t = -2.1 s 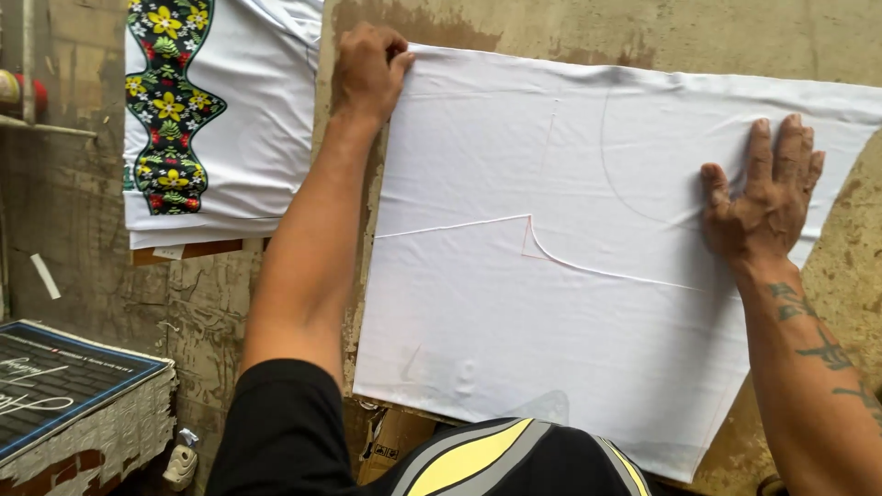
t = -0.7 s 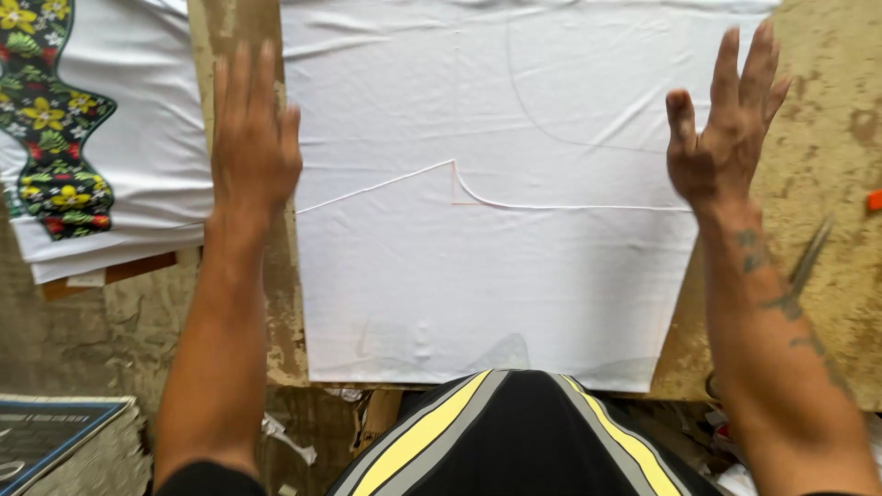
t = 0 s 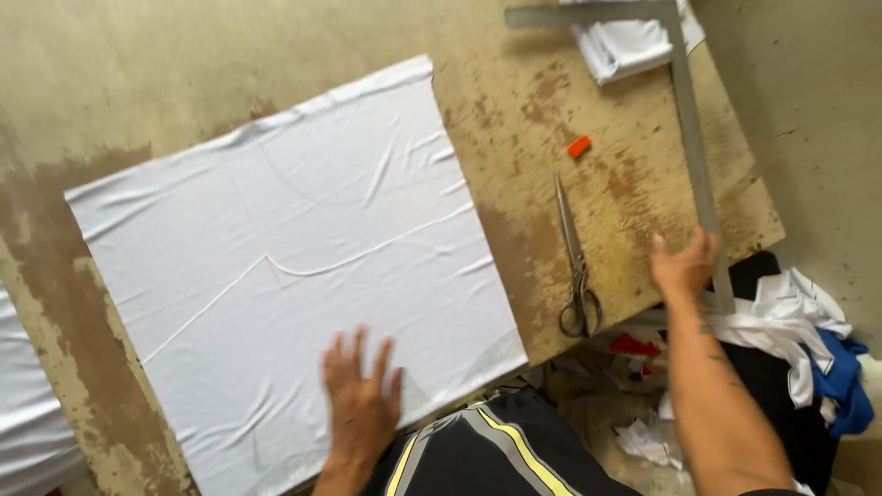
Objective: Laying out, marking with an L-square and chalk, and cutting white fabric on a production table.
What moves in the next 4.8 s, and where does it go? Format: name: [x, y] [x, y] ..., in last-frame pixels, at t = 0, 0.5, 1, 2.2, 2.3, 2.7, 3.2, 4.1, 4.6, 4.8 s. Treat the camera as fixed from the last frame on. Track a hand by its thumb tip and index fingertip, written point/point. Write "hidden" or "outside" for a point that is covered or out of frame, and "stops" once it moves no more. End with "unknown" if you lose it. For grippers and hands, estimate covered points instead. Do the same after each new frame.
metal L-square ruler: [684, 96] [623, 65] outside [398, 236] [396, 226] [392, 233] [391, 235] [382, 234] [378, 242] [390, 235]
orange tailor's chalk: [579, 146] [579, 146] [579, 146] [579, 146] [579, 146] [579, 146] [579, 146] [586, 141] [464, 167] [324, 234]
left hand: [399, 372]/[388, 342] [505, 344]/[502, 307] [532, 242]/[553, 223] [216, 330]/[198, 289] [216, 326]/[197, 286] [219, 327]/[202, 295] [208, 321]/[211, 296] [290, 302]/[278, 274] [370, 293]/[337, 268] [372, 291]/[338, 267]

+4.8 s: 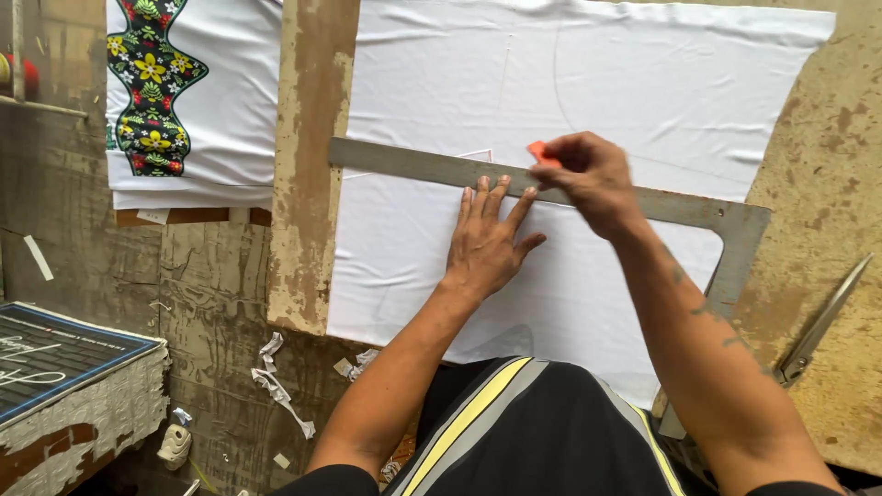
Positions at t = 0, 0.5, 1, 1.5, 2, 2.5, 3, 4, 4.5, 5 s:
metal L-square ruler: [606, 196] [598, 195] [607, 198] [602, 194] [616, 193] [661, 139] [473, 50] [490, 60] stops
orange tailor's chalk: [543, 153] [495, 155] [498, 160] outside [805, 246] [660, 245] [531, 245] [529, 225] [528, 224] [518, 52]
left hand: [547, 236]/[532, 192] [547, 240]/[530, 203] [547, 242]/[531, 201] [545, 234]/[532, 190] [545, 241]/[531, 190] [569, 266]/[551, 197] [404, 176]/[433, 142] [418, 148]/[446, 125] stops
right hand: [537, 164]/[550, 150] [499, 158]/[498, 151] [513, 162]/[511, 160] outside [724, 257]/[767, 265] [837, 194]/[864, 204] [571, 194]/[526, 221] [530, 228]/[529, 229] [528, 226]/[528, 228] [529, 64]/[520, 57]

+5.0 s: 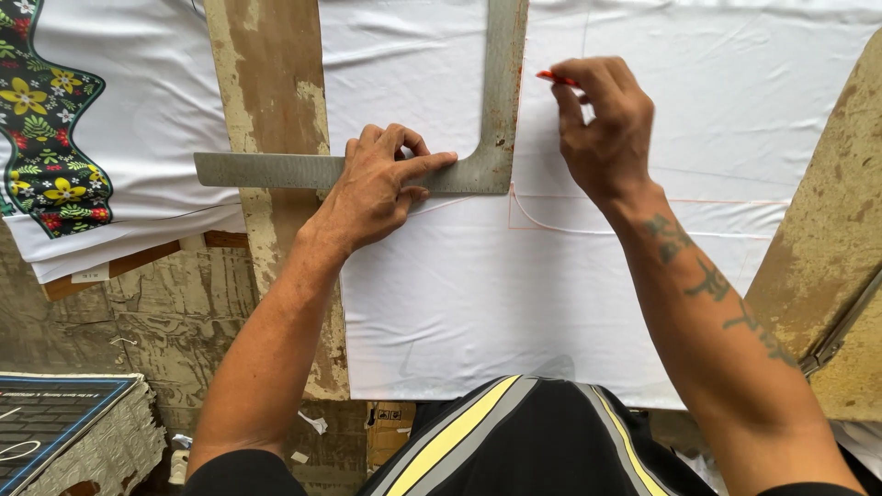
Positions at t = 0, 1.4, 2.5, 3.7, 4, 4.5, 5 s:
metal L-square ruler: [502, 76] hidden [384, 162] [379, 147] [377, 147] [370, 147] [382, 146]
orange tailor's chalk: [554, 77] hidden [576, 130] stops
left hand: [418, 190]/[453, 157] [505, 246]/[478, 179] [280, 236]/[264, 195] [261, 201]/[258, 170] [254, 193]/[255, 163] stops

